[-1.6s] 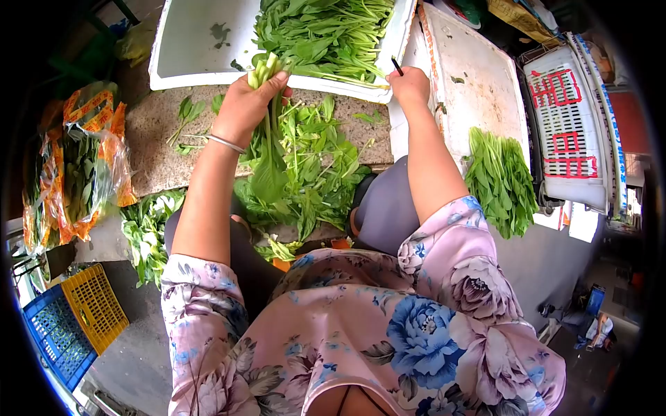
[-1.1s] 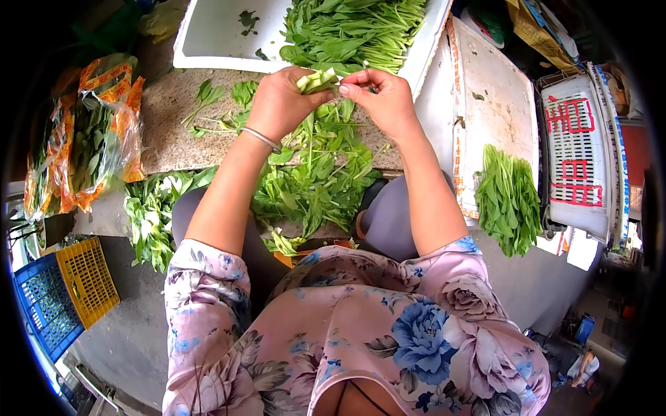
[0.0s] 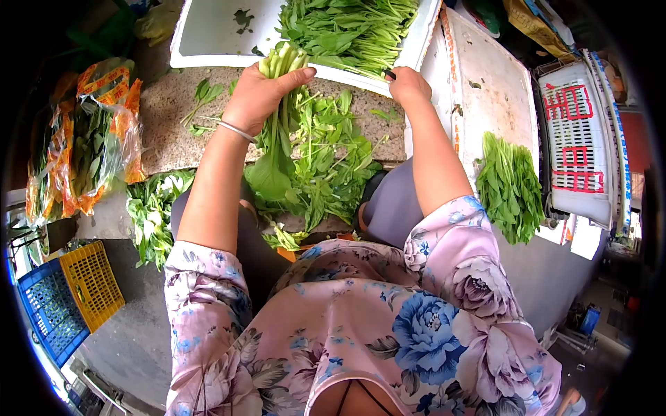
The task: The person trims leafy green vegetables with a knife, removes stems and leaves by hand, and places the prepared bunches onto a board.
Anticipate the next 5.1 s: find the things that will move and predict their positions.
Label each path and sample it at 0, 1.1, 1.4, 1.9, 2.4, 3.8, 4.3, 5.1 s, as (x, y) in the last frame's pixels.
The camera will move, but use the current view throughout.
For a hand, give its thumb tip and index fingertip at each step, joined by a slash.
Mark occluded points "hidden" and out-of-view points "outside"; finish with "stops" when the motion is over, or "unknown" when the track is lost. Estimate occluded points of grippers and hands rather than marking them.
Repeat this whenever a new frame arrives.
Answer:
small knife with green handle: (389, 74) (344, 86) (335, 92) (345, 115) hidden hidden (415, 64) (450, 41)
bunch of leafy greens: (278, 116) (278, 101) (268, 120) (268, 124) (269, 132) (281, 118) (280, 97) (276, 103)
left hand: (312, 73)/(305, 70) (291, 86)/(278, 70) (299, 99)/(288, 86) (304, 93)/(291, 76) (302, 94)/(296, 86) (289, 66)/(285, 63) (287, 52)/(282, 47) (292, 59)/(288, 56)
right hand: (393, 83)/(393, 78) (348, 90)/(339, 81) (336, 94)/(325, 81) (322, 75)/(313, 86) (313, 87)/(309, 86) (324, 88)/(337, 95) (386, 56)/(384, 60) (426, 23)/(425, 30)

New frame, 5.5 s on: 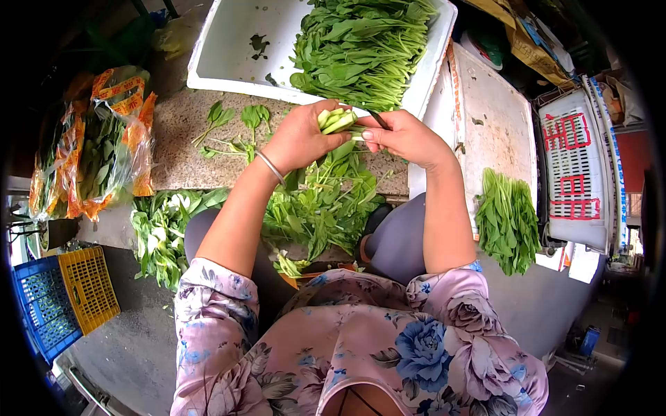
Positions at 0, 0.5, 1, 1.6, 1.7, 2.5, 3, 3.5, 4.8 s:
small knife with green handle: (380, 121) (392, 121) (383, 141) hidden hidden hidden (399, 119) (389, 145) hidden
bunch of leafy greens: (321, 146) (308, 146) (305, 148) (296, 157) (300, 158) (284, 138) (328, 144) (327, 137) (295, 154)
left hand: (344, 132)/(340, 117) (348, 118)/(335, 108) (343, 115)/(330, 107) (335, 140)/(322, 120) (335, 144)/(325, 124) (314, 112)/(304, 101) (347, 135)/(341, 118) (349, 122)/(342, 110) (317, 116)/(315, 108)
right hand: (367, 131)/(356, 125) (389, 88)/(365, 93) (368, 99)/(348, 94) (345, 117)/(347, 115) (340, 125)/(341, 124) (390, 97)/(392, 94) (366, 121)/(366, 122) (380, 106)/(361, 98) (395, 103)/(387, 97)

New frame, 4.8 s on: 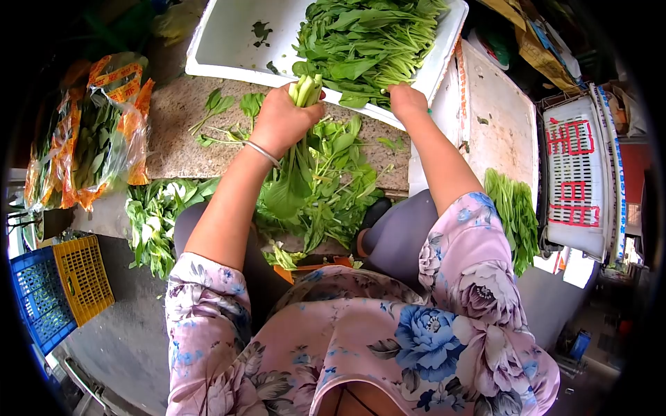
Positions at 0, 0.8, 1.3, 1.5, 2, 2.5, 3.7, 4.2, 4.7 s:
small knife with green handle: hidden (389, 110) (391, 136) (388, 147) (384, 131) (380, 115) (369, 114) (347, 123) (372, 132)
bunch of leafy greens: (296, 146) (323, 138) (320, 146) (319, 147) (319, 137) (311, 152) (302, 169) (271, 182) (272, 159)
left hand: (320, 107)/(318, 98) (345, 124)/(343, 103) (349, 112)/(341, 101) (346, 111)/(339, 101) (342, 118)/(329, 104) (343, 121)/(330, 110) (331, 121)/(325, 120) (307, 115)/(308, 105) (317, 134)/(312, 111)
right hand: (400, 97)/(391, 90) (358, 118)/(359, 106) (386, 93)/(364, 93) (373, 102)/(357, 92) (352, 110)/(351, 91) (354, 109)/(350, 106) (342, 110)/(341, 109) (321, 108)/(319, 112) (352, 84)/(345, 85)

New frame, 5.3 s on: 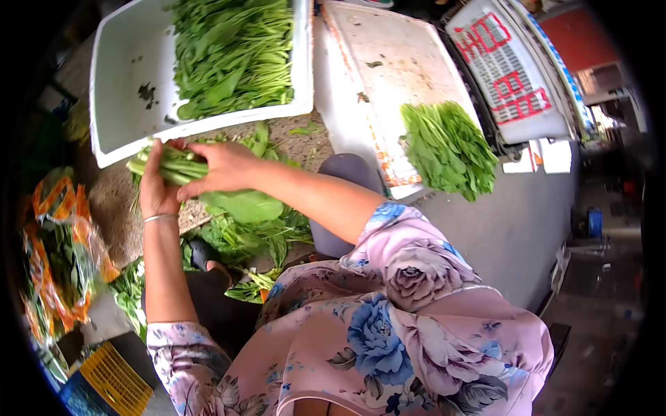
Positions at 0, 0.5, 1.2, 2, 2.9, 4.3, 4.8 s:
small knife with green handle: hidden hidden (467, 103) hidden hidden (317, 48) (264, 73)
bunch of leafy greens: (203, 179) (331, 119) (441, 145) (403, 139) stops
bunch of leafy greens: hidden hidden hidden hidden hidden (244, 37) (216, 105)
left hand: (157, 142)/(170, 141) (187, 129)/(206, 115) (202, 135)/(200, 129) (173, 123)/(174, 120) (176, 125)/(176, 121) (185, 131)/(184, 126) (205, 132)/(190, 117)
right hand: (183, 203)/(195, 163) (308, 131)/(304, 111) (445, 115)/(466, 96) (273, 59)/(274, 47) (275, 48)/(274, 45) (280, 29)/(286, 32) (249, 98)/(256, 94)

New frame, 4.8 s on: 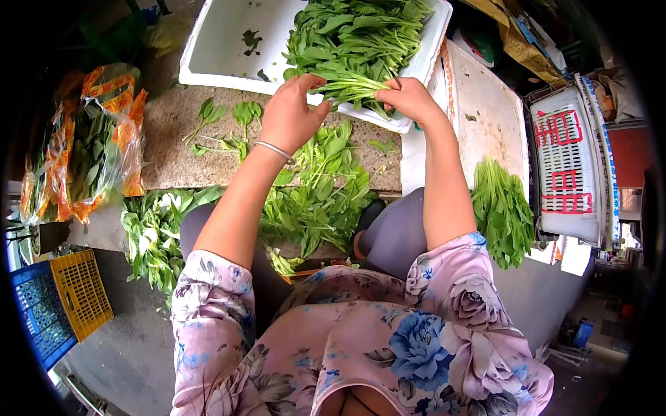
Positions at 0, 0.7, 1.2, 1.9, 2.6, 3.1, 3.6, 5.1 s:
small knife with green handle: (398, 83) (412, 81) (403, 90) (352, 112) (366, 121) (345, 106) (322, 92) (330, 82)
bunch of leafy greens: (346, 86) (327, 89) (319, 107) (300, 110) (296, 110) (302, 109) (295, 118) (297, 114)
left hand: (328, 106)/(320, 83) (346, 86)/(338, 75) (330, 74)/(329, 63) (320, 94)/(318, 83) (322, 110)/(321, 91) (321, 123)/(320, 109) (325, 109)/(323, 103) (315, 108)/(304, 102)
right hand: (376, 97)/(379, 96) (385, 84)/(386, 75) (395, 99)/(400, 103) (348, 72)/(327, 64) (344, 87)/(328, 73) (342, 91)/(327, 80) (327, 100)/(316, 77) (331, 92)/(328, 72)

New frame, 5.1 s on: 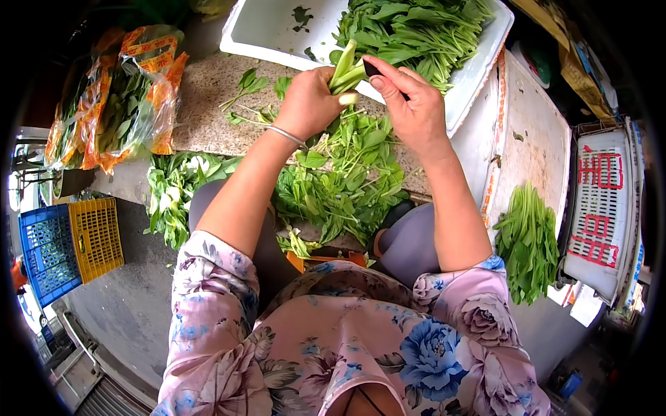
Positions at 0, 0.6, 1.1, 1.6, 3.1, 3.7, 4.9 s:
small knife with green handle: (373, 70) (401, 60) (426, 82) (428, 71) (395, 76) (479, 71) hidden
bunch of leafy greens: (335, 99) (336, 101) (339, 113) (338, 116) (345, 129) (321, 111) (322, 99)
left hand: (355, 95)/(344, 86) (358, 106)/(351, 93) (365, 86)/(367, 79) (357, 80)/(365, 77) (360, 105)/(363, 102) (332, 70)/(343, 67) (313, 61)/(328, 61)
right hand: (372, 81)/(373, 59) (393, 70)/(391, 47) (407, 65)/(396, 62) (397, 61)/(394, 67) (357, 86)/(358, 82) (476, 67)/(452, 66) (503, 73)/(493, 61)

